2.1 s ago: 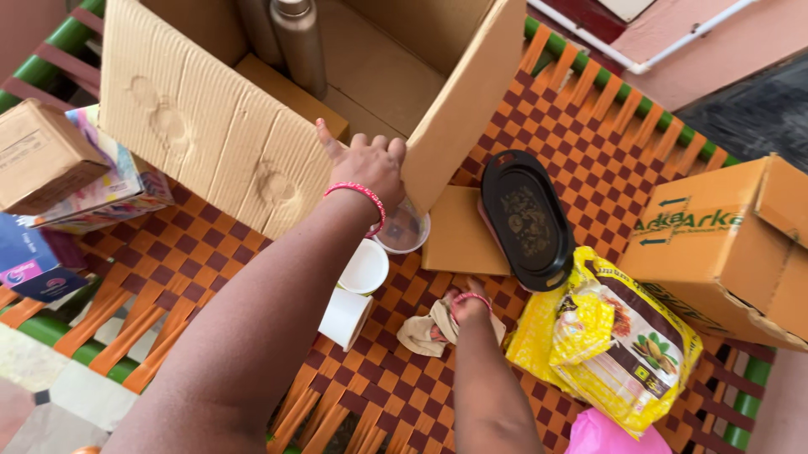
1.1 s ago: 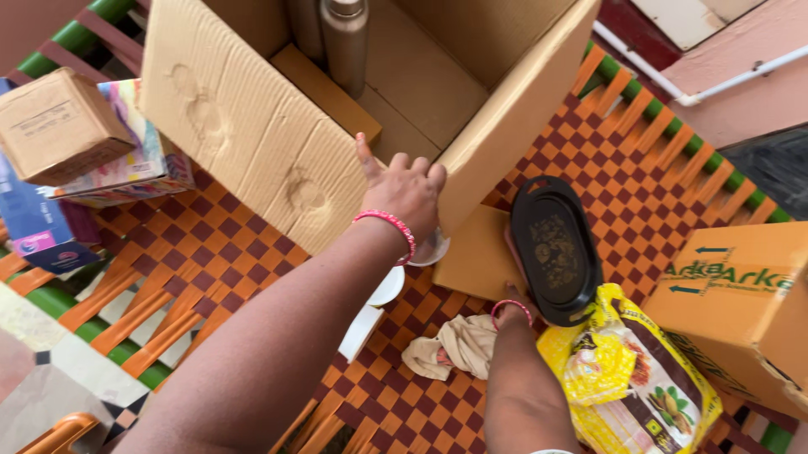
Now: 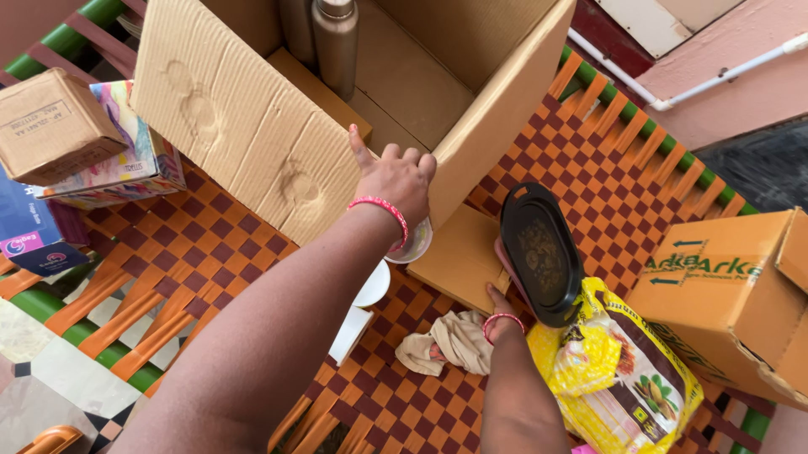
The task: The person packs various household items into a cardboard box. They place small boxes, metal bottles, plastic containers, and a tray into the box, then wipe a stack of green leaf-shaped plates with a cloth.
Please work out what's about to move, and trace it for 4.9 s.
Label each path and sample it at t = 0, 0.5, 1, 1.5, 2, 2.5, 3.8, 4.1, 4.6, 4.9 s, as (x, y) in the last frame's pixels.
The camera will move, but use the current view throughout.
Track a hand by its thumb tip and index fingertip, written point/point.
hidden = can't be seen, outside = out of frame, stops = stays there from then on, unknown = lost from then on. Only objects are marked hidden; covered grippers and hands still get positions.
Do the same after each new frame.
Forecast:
flat brown cardboard box: (460, 260) (452, 316) (488, 385) (591, 127) outside outside outside outside outside (444, 34)
black oval tray: (540, 253) (537, 288) (498, 265) stops
left hand: (414, 188)/(419, 170) (418, 186)/(425, 168) (456, 190)/(438, 151) outside outside outside outside outside outside outside
right hand: (489, 282)/(489, 289) (486, 343)/(490, 334) (542, 423)/(549, 389) (671, 199)/(689, 165) outside outside (441, 2)/outside (421, 3)/outside (441, 32)/(463, 24) (462, 63)/(482, 59)

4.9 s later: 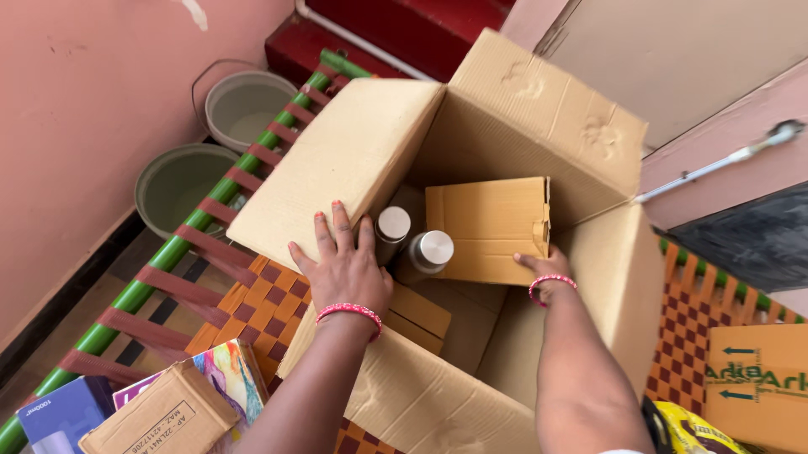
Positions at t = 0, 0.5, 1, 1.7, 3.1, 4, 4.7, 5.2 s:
flat brown cardboard box: (490, 231) (573, 228) (660, 372) (682, 416) (645, 405) (606, 383) (516, 387) (499, 414)
left hand: (380, 273)/(363, 217) (371, 253)/(366, 212) (628, 424)/(619, 329) outside outside (624, 453)/(569, 373) (446, 384)/(421, 321) (431, 431)/(421, 366)
right hand: (516, 257)/(529, 246) (568, 279)/(592, 279) (602, 412)/(587, 370) (628, 452)/(586, 387) (608, 435)/(574, 384) (583, 413)/(555, 377) outside/(644, 398) outside/(631, 405)

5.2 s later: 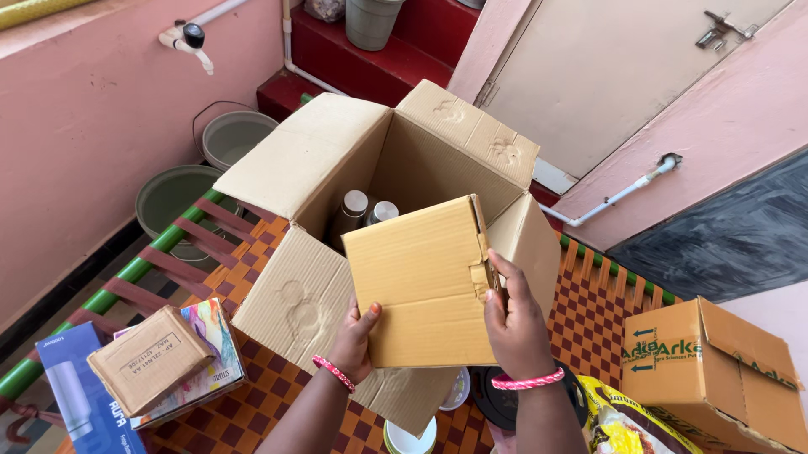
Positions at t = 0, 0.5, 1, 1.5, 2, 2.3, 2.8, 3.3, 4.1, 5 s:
flat brown cardboard box: (423, 285) (420, 284) (433, 272) (469, 227) (495, 201) (479, 180) (409, 182) (388, 180) (396, 174) (392, 189)
left hand: (379, 305)/(376, 284) (380, 309)/(377, 292) (401, 287)/(372, 245) (431, 240)/(393, 193) (396, 212)/(375, 174) (320, 218)/(310, 175) (309, 221)/(310, 175) (306, 215)/(308, 170) (308, 209)/(308, 170) (344, 237)/(340, 198)
right hand: (489, 291)/(494, 251) (507, 268)/(495, 215) (482, 279)/(505, 216) (499, 271)/(522, 232) (507, 246)/(548, 222) (497, 216)/(531, 189) (433, 204)/(448, 171) (421, 188)/(410, 166) (454, 196)/(429, 181) (478, 337)/(483, 310)

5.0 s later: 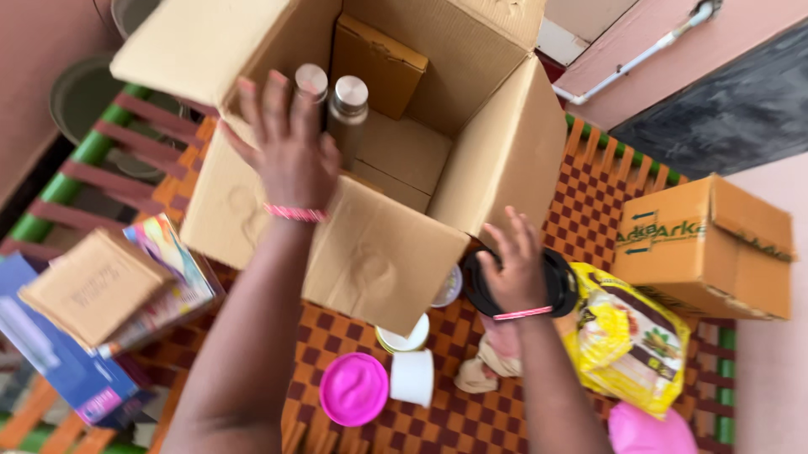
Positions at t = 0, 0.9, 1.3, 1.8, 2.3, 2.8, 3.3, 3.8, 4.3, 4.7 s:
white plastic cup: (412, 377) (412, 377) (412, 377) (412, 377) (412, 377) (483, 386) (513, 353) (469, 307) (463, 305) (485, 330)
clear plastic container with green print: (448, 286) (448, 286) (448, 286) (448, 286) (448, 286) (448, 286) (448, 286) (448, 286) (458, 307) (476, 329)
left hand: (322, 144)/(309, 92) (224, 297)/(127, 320) (216, 284)/(131, 276) (493, 253)/(478, 210) (473, 271)/(466, 256) (473, 275)/(463, 255) (478, 272)/(468, 254) (482, 273)/(473, 257) stops
right hand: (480, 253)/(488, 224) (445, 265)/(458, 212) (445, 251)/(460, 205) (422, 310)/(449, 280) (479, 416)/(484, 404) (477, 392)/(482, 380) (498, 363)/(509, 347) (446, 335)/(447, 323) (466, 323)/(466, 315) (498, 350)/(496, 342)

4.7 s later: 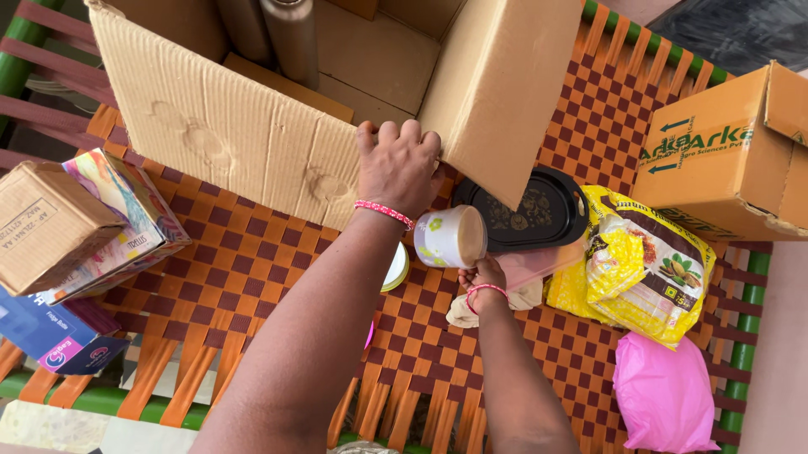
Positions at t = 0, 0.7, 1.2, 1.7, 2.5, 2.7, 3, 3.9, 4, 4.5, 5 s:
white plastic cup: (454, 237) (478, 254) outside outside outside (376, 18) (323, 58) (261, 31) (248, 25) outside outside
clear plastic container with green print: (449, 237) (469, 253) outside outside outside (380, 25) (324, 58) (262, 32) (248, 26) outside outside
left hand: (437, 171)/(426, 151) (448, 157)/(430, 133) outside outside outside outside outside outside outside (295, 120)/(282, 95) (364, 249)/(356, 234)
right hand: (477, 259)/(476, 250) (526, 251)/(517, 230) outside outside outside (409, 6)/outside (361, 58)/(358, 54) (381, 110)/(370, 50) (396, 145)/(388, 75) (393, 147)/(395, 111) (387, 144)/(388, 106)

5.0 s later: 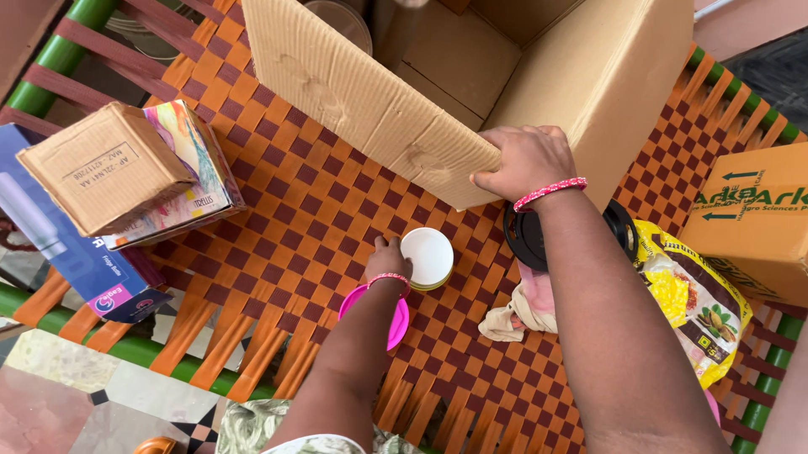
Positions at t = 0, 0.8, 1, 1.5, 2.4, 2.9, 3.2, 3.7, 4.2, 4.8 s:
round pink lid: (381, 319) (366, 315) (391, 286) (370, 244) (294, 184) stops
white plastic cup: (427, 256) (427, 256) (427, 256) (427, 256) (413, 237) (441, 253) (441, 253) (448, 247) (408, 227) (384, 244)
round green lid: (427, 282) (427, 282) (427, 282) (427, 282) (427, 282) (405, 213) (384, 213) (380, 233) (380, 233) (437, 245)
left hand: (402, 260)/(396, 243) (368, 270)/(372, 261) (382, 247)/(388, 240) (372, 192)/(361, 192) (399, 237)/(380, 217) (398, 214)/(393, 196) (388, 212)/(367, 200) (427, 243)/(425, 229) (382, 221)/(382, 210) (387, 219)/(409, 184)
right hand: (472, 179)/(478, 142) (479, 175)/(487, 136) (478, 172)/(486, 133) (479, 173)/(485, 133) (477, 176)/(482, 136) (479, 177)/(485, 136) (480, 176)/(486, 133) (480, 176)/(486, 134) (481, 179)/(486, 136) (474, 181)/(476, 110)

